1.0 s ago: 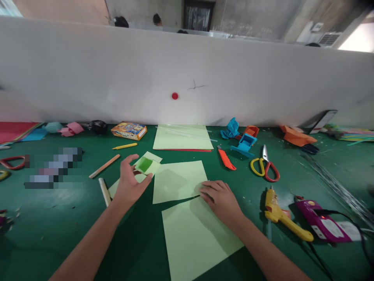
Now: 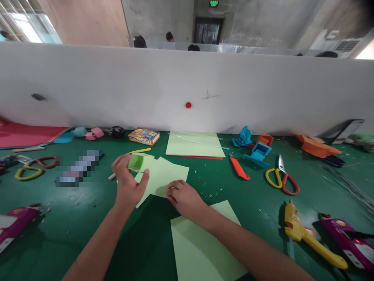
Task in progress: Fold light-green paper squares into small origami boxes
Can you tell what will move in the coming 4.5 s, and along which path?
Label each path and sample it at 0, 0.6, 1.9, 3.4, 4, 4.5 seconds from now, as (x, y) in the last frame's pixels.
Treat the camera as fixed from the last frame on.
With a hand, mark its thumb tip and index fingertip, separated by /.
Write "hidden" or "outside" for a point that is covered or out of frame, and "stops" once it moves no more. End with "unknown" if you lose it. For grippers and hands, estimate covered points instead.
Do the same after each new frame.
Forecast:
large light-green paper sheet: (207, 244) (211, 244) (205, 208) (205, 187) (207, 193) (206, 193)
right hand: (168, 196)/(166, 197) (217, 229)/(206, 203) (225, 199)/(216, 186) (218, 209)/(208, 194) (215, 212)/(207, 195) (214, 213)/(204, 208)

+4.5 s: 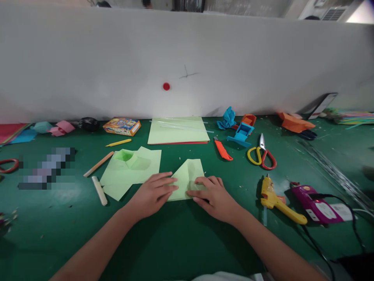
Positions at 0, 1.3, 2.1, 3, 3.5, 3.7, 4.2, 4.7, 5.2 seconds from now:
left hand: (170, 193)/(180, 190) (159, 192)/(169, 182) (156, 196)/(166, 188) (151, 201)/(161, 193) (150, 200)/(156, 198) (149, 198)/(153, 202) (168, 209)/(166, 205) (173, 209)/(180, 201) (172, 210)/(180, 201)

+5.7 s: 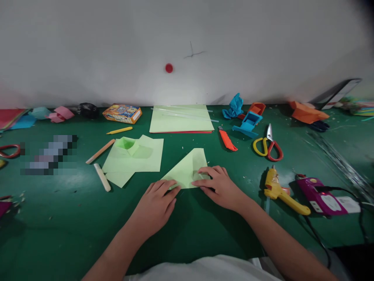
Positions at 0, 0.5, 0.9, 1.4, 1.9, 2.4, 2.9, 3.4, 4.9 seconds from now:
left hand: (173, 197)/(182, 189) (173, 197)/(183, 189) (172, 198)/(182, 190) (171, 199)/(181, 187) (178, 209)/(180, 188) (183, 220)/(181, 187) (180, 219)/(181, 188) (180, 218)/(181, 187) (168, 193)/(177, 184)
right hand: (202, 186)/(192, 185) (199, 192)/(189, 185) (195, 196)/(186, 190) (197, 192)/(185, 190) (197, 192)/(186, 190) (191, 187)/(182, 185) (185, 174)/(170, 167) (205, 155)/(193, 147) (210, 191)/(203, 188)

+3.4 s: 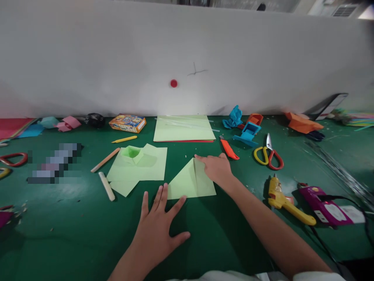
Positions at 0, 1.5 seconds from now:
left hand: (185, 229)/(186, 196) (173, 202)/(181, 193)
right hand: (208, 163)/(196, 156) (215, 200)/(208, 197)

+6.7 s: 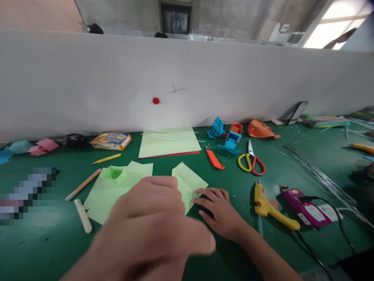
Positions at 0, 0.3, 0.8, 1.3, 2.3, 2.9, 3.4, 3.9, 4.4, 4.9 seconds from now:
large light-green paper sheet: (187, 187) (187, 196) (194, 208) (195, 207) (195, 209) stops
orange-red utility knife: (214, 159) (214, 159) (214, 159) (211, 157) (182, 195) (186, 185) (182, 190) (183, 195) stops
left hand: (182, 244)/(203, 244) (187, 213)/(195, 216) (179, 247)/(191, 216) (181, 243)/(191, 215) (183, 244)/(190, 217) (182, 246)/(190, 217) (183, 245)/(191, 216) (182, 240)/(191, 217) stops
right hand: (203, 212)/(192, 201) (207, 210)/(198, 208) (211, 201)/(205, 203) (211, 164)/(213, 150) (189, 197)/(179, 191) (196, 190)/(189, 180) (192, 193)/(185, 187) (194, 196)/(186, 191) stops

